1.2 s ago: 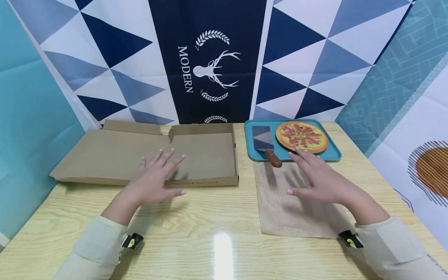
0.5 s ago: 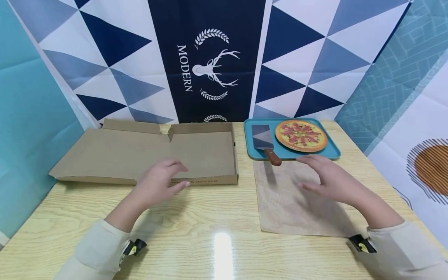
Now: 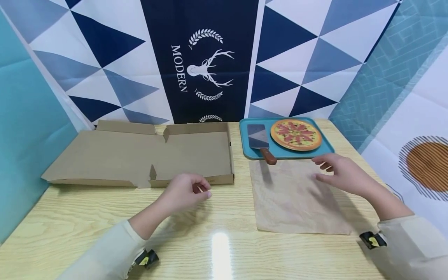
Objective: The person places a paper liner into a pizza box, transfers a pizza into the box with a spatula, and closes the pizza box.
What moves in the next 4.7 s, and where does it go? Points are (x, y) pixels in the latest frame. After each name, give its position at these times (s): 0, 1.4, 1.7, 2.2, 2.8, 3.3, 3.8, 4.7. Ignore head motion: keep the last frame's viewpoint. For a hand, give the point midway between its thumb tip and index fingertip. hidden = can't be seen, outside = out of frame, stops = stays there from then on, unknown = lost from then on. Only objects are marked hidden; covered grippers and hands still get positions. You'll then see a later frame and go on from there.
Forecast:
brown paper liner: (294, 194) (284, 198) (281, 203) (280, 204) (273, 206) (264, 203) (240, 195) (209, 169)
left hand: (218, 193) (233, 188) (235, 192) (245, 198) (243, 196) (232, 189) (209, 178) (178, 152)
right hand: (320, 168) (322, 167) (319, 170) (320, 172) (316, 177) (308, 179) (292, 178) (294, 158)

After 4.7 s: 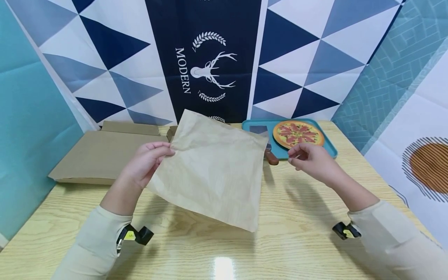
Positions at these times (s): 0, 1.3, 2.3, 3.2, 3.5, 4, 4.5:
brown paper liner: (212, 168) (216, 143) (201, 139) (197, 148) (193, 150) (194, 153) (198, 151)
left hand: (181, 151) (179, 142) (159, 160) (159, 165) (160, 167) (164, 170) (164, 170)
right hand: (296, 158) (259, 140) (237, 131) (225, 139) (221, 139) (223, 143) (229, 142)

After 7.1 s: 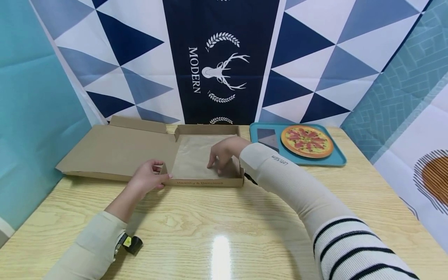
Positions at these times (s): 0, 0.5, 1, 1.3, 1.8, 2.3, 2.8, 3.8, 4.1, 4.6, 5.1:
left hand: (174, 169) (174, 169) (174, 168) (174, 168) (174, 168) (174, 169) (174, 168) (198, 170) (206, 172) (220, 177) (236, 180)
right hand: (221, 170) (222, 169) (222, 168) (222, 167) (222, 165) (222, 161) (228, 161) (266, 157) (279, 151) (278, 162) (284, 165)

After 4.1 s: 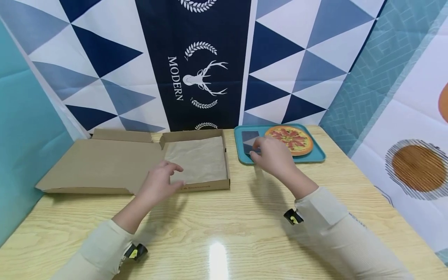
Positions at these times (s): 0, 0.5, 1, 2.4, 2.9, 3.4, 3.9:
metal spatula with wooden handle: (250, 142) (251, 142) (250, 143) hidden (263, 150) (273, 150) (293, 153)
left hand: (191, 177) (205, 181) (219, 182) (249, 167) (257, 161) (263, 158) (260, 152)
right hand: (259, 151) (260, 162) (266, 164) unknown

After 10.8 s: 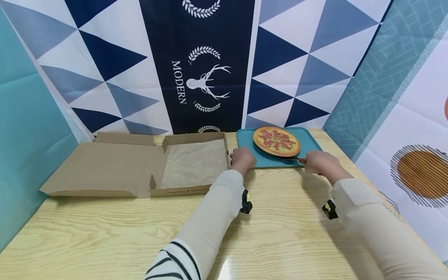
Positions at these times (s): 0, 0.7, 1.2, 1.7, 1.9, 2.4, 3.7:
metal spatula with wooden handle: (293, 159) (293, 154) (292, 152) (293, 150) (291, 150) (282, 152) (244, 160)
round toy pizza: (277, 142) (276, 138) (274, 135) (273, 134) (270, 133) (259, 134) (217, 147)
left hand: (258, 160) (262, 157) (267, 149) (262, 152) (256, 154) (241, 159) (194, 168)
right hand: (318, 170) (325, 166) (330, 161) (331, 159) (330, 159) (320, 158) (278, 165)

